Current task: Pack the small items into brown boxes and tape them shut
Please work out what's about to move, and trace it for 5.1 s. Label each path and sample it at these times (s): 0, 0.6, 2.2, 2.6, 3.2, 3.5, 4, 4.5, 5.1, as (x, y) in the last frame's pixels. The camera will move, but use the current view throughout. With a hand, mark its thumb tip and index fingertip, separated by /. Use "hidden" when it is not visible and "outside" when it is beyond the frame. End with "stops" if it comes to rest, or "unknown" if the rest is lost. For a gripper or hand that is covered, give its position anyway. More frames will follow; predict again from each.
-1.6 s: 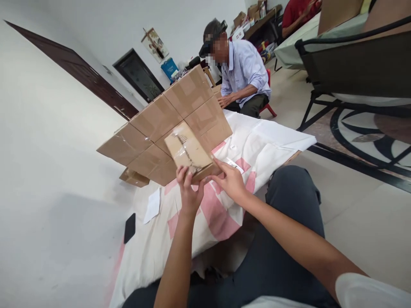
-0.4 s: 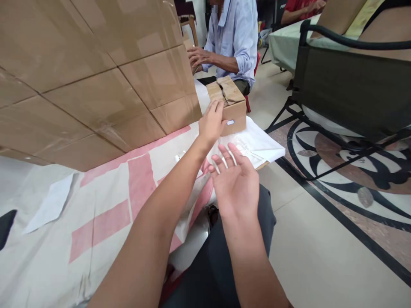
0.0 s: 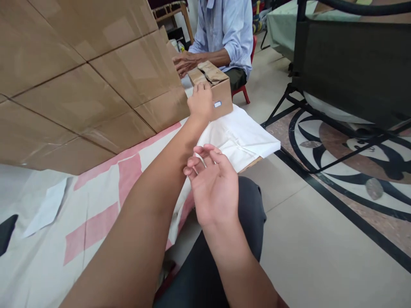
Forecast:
small taped brown box with white label: (211, 89) (197, 82) stops
long brown cardboard box: (10, 151) (10, 151) (10, 151) (10, 151) (6, 149) outside outside (51, 191) (88, 183)
blue snack pouch: hidden hidden hidden outside (12, 142) outside outside outside hidden
left hand: (212, 98)/(209, 89) (175, 116)/(178, 117) outside unknown
right hand: (209, 151)/(209, 151) (220, 146)/(221, 151) (19, 198)/(27, 200) (19, 198)/(29, 198) (27, 197)/(33, 197) (28, 191)/(33, 192) outside unknown

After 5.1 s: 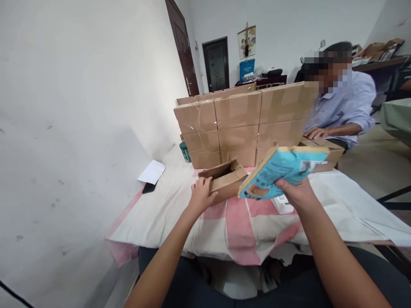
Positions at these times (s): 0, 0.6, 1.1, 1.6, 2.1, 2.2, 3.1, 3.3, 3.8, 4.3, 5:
long brown cardboard box: (223, 181) (282, 249) (266, 236) (255, 235) (249, 224) (248, 224) (236, 198) (236, 194) (230, 189) stops
blue snack pouch: (281, 172) (268, 202) (248, 227) (241, 232) hidden hidden hidden hidden hidden hidden hidden
left hand: (216, 193)/(212, 179) (245, 235)/(247, 246) (239, 251)/(244, 264) (236, 254)/(244, 263) (224, 230)/(223, 213) (222, 225)/(214, 202) (231, 210)/(232, 195) (235, 204)/(238, 198) (296, 212)/(292, 187) (293, 209)/(288, 185) (296, 210)/(289, 186)
right hand: (271, 182)/(271, 170) (264, 211)/(258, 202) (249, 233)/(251, 228) (240, 231)/(239, 227) (277, 200)/(267, 204) (280, 198)/(269, 196) (291, 186)/(288, 194) (290, 186)/(289, 194) (290, 184)/(291, 193) (286, 191)/(292, 193) (291, 194)/(296, 196)

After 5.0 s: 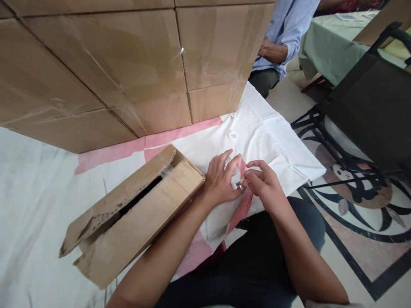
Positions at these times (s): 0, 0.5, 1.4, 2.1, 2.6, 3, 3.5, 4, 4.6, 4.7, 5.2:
left hand: (246, 182)/(240, 156) (250, 182)/(236, 152) (251, 183)/(234, 152) (248, 182)/(234, 151) (251, 182)/(232, 150) (248, 180)/(233, 149) (248, 181)/(232, 149) (243, 189)/(236, 149) (240, 170)/(236, 151) (241, 172)/(236, 152) (237, 188)/(237, 156)
right hand: (244, 170)/(248, 168) (249, 180)/(249, 178) (247, 189)/(240, 189) (254, 203)/(251, 208) (250, 203)/(247, 208) (253, 202)/(249, 206) (253, 202)/(249, 207) (252, 201)/(249, 206) (253, 203)/(249, 209) (253, 203)/(249, 208) (249, 206)/(244, 212)

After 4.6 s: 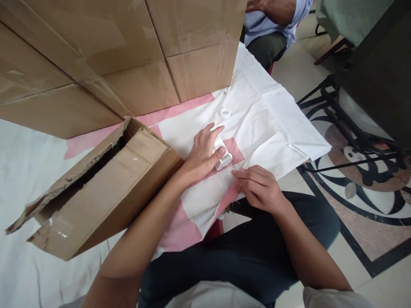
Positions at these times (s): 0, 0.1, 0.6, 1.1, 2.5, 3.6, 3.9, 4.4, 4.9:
long brown cardboard box: (100, 188) (100, 188) (100, 188) (100, 188) (100, 188) (102, 208) (99, 212) (99, 216) (97, 214)
strip of clear tape: (230, 169) (231, 170) (228, 175) (237, 175) (165, 218) (12, 245) (47, 249) (45, 256) (47, 253)
left hand: (225, 146)/(224, 128) (226, 149)/(224, 129) (227, 168)/(226, 133) (232, 159)/(225, 132) (116, 262)/(116, 252) (130, 251)/(63, 243) (116, 251)/(68, 254) (115, 253)/(29, 265) (114, 254)/(25, 265)
right hand: (243, 184)/(237, 189) (243, 184)/(237, 188) (238, 187)/(232, 192) (250, 187)/(249, 191) (184, 221)/(166, 245) (6, 245)/(17, 233) (25, 267)/(19, 267) (55, 264)/(30, 280) (28, 265)/(42, 248)

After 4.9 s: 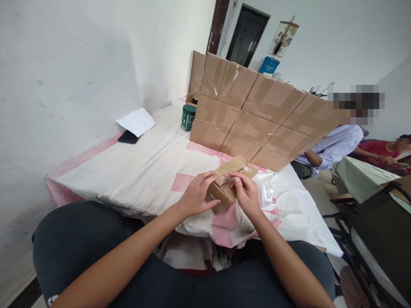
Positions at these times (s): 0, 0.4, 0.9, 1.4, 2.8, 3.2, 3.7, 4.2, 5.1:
right hand: (236, 177)/(229, 176) (234, 175)/(228, 173) (229, 177)/(228, 175) (229, 177)/(229, 175) (233, 178)/(230, 177) (231, 179)/(228, 178) (229, 185)/(224, 182) (230, 185)/(225, 184) (233, 193)/(228, 192)

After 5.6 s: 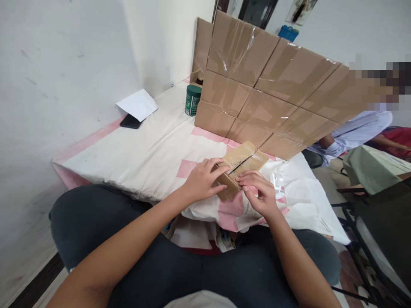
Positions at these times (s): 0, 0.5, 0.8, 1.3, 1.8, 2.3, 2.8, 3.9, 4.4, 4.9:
right hand: (243, 187)/(239, 188) (234, 186)/(230, 181) (242, 185)/(240, 182) (242, 173)/(234, 169) (247, 176)/(240, 167) (250, 178)/(244, 169) (250, 178)/(251, 175) (268, 153)/(261, 147) (269, 152)/(265, 154) (273, 163)/(265, 163)

